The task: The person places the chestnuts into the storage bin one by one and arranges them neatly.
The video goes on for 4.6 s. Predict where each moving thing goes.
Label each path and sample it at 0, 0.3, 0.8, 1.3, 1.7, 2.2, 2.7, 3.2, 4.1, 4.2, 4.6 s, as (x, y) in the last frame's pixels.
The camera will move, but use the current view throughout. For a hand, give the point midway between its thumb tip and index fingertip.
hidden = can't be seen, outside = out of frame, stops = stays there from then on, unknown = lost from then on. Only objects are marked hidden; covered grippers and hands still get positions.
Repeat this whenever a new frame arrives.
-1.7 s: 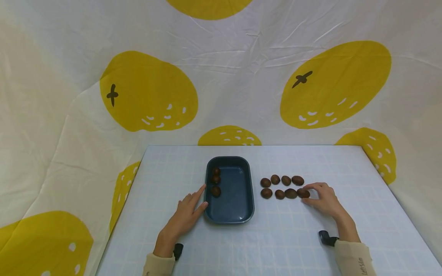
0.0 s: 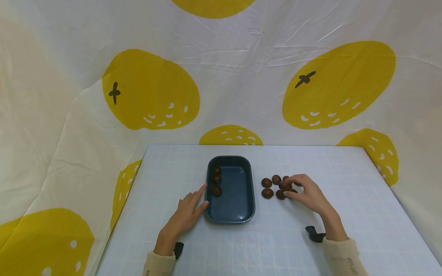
brown chestnut: (285, 186) (274, 183) (254, 180) (233, 179) (219, 181) (215, 187) (216, 194) (216, 199) stops
right hand: (285, 190) (274, 187) (254, 183) (232, 182) (218, 184) (213, 191) (213, 198) (214, 202) (214, 189) (215, 186) (225, 177)

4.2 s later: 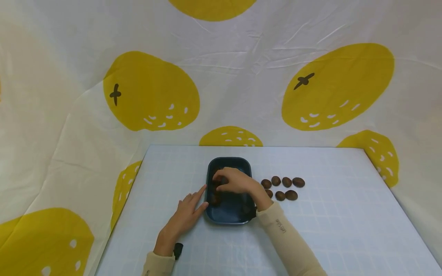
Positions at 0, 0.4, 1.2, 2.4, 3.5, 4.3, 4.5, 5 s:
brown chestnut: (298, 182) (298, 182) (298, 182) (298, 182) (298, 181) (298, 180) (296, 177) (282, 176)
right hand: (214, 187) (225, 178) (265, 172) (301, 180) (300, 184) (300, 182) (297, 179) (283, 179)

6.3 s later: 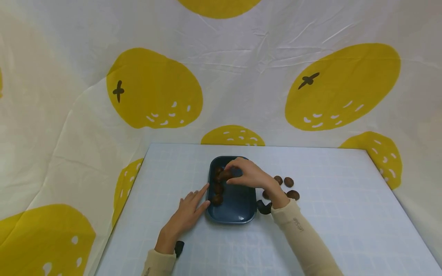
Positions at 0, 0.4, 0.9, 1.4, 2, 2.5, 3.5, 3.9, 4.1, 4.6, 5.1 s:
brown chestnut: (225, 176) (217, 183) (215, 196) (219, 211) stops
right hand: (225, 178) (217, 185) (215, 199) (217, 207) (214, 195) (227, 178) (285, 179) (296, 188) (295, 193) (294, 196) (294, 197)

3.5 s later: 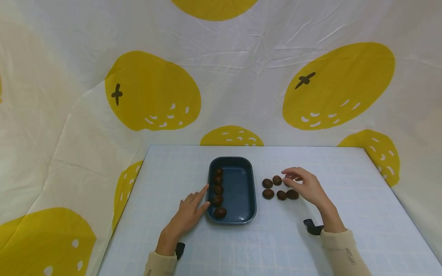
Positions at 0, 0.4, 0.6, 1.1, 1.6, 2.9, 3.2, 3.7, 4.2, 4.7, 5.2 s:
brown chestnut: (293, 194) (293, 194) (293, 194) (293, 194) (293, 194) (279, 179) (265, 170) (240, 161) (227, 160) (225, 165) (226, 170)
right hand: (284, 178) (295, 187) (294, 192) (293, 196) (293, 196) (280, 181) (266, 172) (239, 162) (226, 162) (224, 166) (227, 169)

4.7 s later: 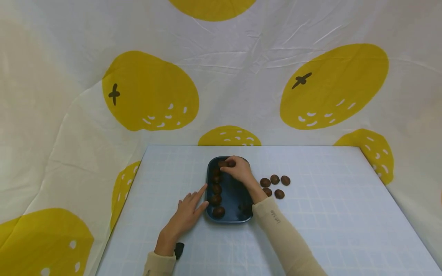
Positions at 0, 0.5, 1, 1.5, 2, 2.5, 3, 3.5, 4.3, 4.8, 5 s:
right hand: (223, 166) (225, 169) (227, 171) (227, 170) (225, 159) (237, 156) (261, 160) (282, 165) (287, 181) stops

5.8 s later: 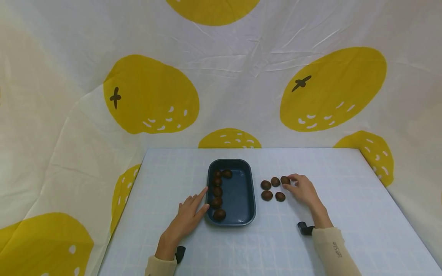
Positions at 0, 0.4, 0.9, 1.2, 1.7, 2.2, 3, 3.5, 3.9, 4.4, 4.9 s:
brown chestnut: (285, 180) (274, 174) (255, 167) (243, 162) (228, 163) (224, 171) (225, 179) stops
right hand: (287, 182) (275, 176) (256, 171) (242, 165) (227, 166) (224, 173) (225, 185) (226, 185) (226, 181) (230, 170) (243, 167)

